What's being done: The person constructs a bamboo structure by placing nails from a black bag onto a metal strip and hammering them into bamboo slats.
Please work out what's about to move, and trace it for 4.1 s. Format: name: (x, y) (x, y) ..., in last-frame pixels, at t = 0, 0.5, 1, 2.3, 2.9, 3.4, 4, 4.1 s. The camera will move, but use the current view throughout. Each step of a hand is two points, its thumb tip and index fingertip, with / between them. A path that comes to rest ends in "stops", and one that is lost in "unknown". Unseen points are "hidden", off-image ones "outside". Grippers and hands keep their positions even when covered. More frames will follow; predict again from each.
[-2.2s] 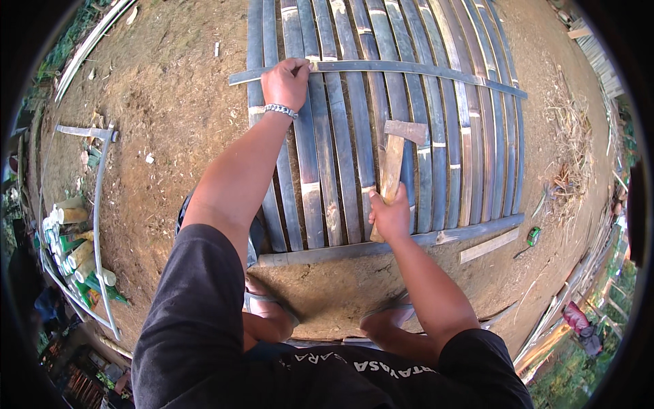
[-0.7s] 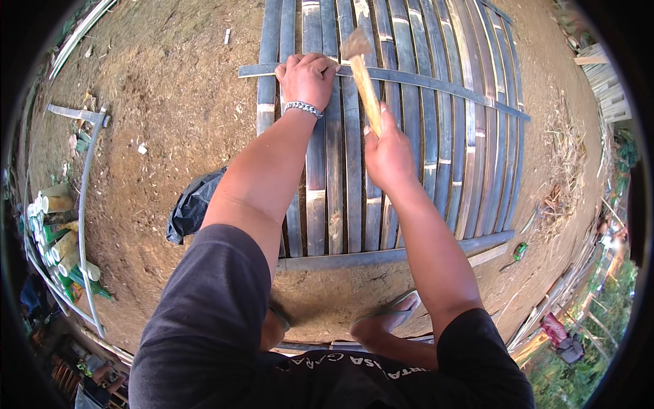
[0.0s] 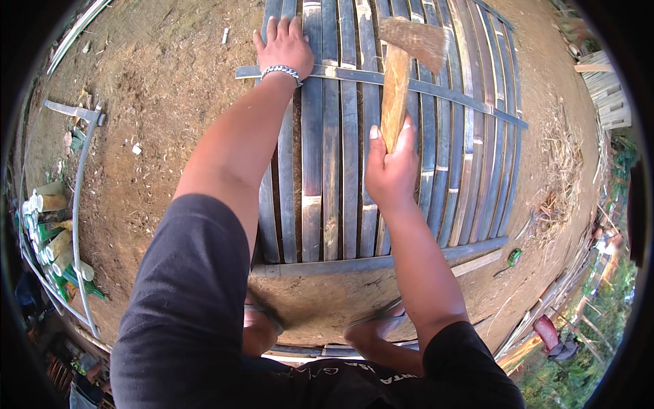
hatchet with wooden handle: (400, 72) (424, 78) (455, 60) (436, 47) (381, 73) (368, 42) (370, 55) (370, 55)
left hand: (301, 34)/(294, 17) (301, 40)/(296, 18) (300, 40)/(297, 18) (304, 41)/(302, 23) (307, 44)/(309, 28) (296, 42)/(289, 21) stops
right hand: (376, 131)/(396, 106) (376, 128)/(397, 103) (381, 118)/(401, 91) (384, 118)/(407, 95) (388, 110)/(397, 91) (405, 71)/(407, 52) (393, 71)/(402, 58) (393, 70)/(402, 58)

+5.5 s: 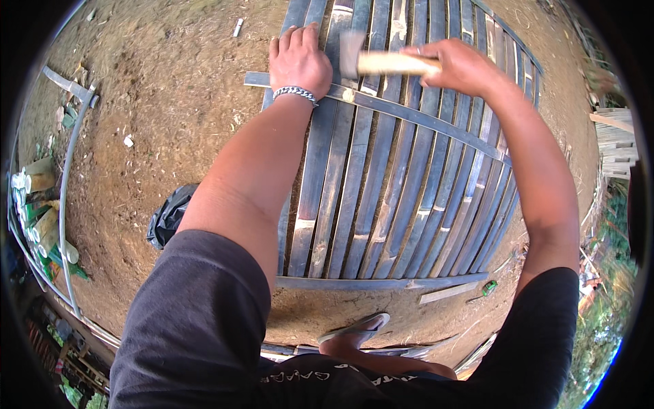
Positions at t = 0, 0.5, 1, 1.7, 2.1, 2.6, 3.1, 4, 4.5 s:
hatchet with wooden handle: (383, 62) (387, 23) (393, 51) (384, 15) (383, 63) (378, 33) (390, 39) (416, 82) (402, 110)
right hand: (424, 75)/(404, 46) (446, 51)/(418, 24) (452, 53)/(416, 35) (449, 44)/(421, 17) (440, 50)/(404, 33) (445, 54)/(413, 32) (454, 64)/(422, 45) (433, 129)/(441, 107) (391, 160)/(419, 132)

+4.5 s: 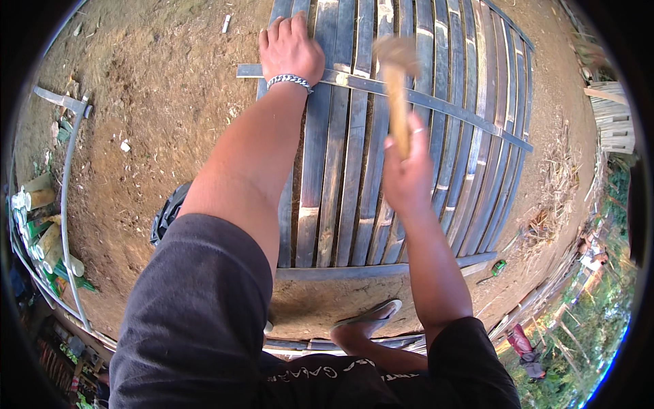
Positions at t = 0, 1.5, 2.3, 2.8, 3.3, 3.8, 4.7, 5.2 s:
hatchet with wooden handle: (396, 90) (481, 89) (378, 157) (384, 196) (378, 201) (358, 203) (365, 205) (352, 202)
left hand: (308, 36)/(301, 13) (309, 35)/(302, 10) (306, 31)/(300, 5) (146, 167)/(142, 150) (213, 225)/(212, 218) (212, 229)/(213, 225) (319, 80)/(309, 79) (322, 66)/(318, 63)
right hand: (390, 140)/(416, 111) (420, 134)/(433, 120) (372, 200)/(385, 193) (367, 223)/(379, 215) (358, 222)/(367, 217) (339, 233)/(360, 215) (340, 234)/(349, 227) (333, 238)/(344, 224)

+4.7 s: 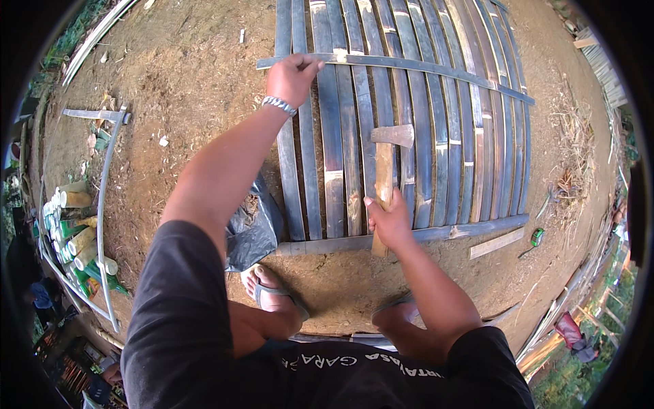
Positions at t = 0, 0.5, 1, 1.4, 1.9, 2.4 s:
hatchet with wooden handle: (385, 169) (373, 169) (360, 92) (352, 72) (367, 77) (358, 84)
small metal nail: (320, 62) (324, 57) (331, 57) stops
left hand: (322, 64)/(314, 67) (323, 57)/(321, 56) (326, 58)/(323, 57) (328, 59)/(325, 58) (327, 62)/(326, 60) (303, 57)/(284, 39)
right hand: (366, 199)/(375, 195) (360, 202)/(370, 193) (359, 128)/(374, 116) (363, 107)/(372, 87) (370, 115)/(381, 97) (362, 121)/(373, 102)

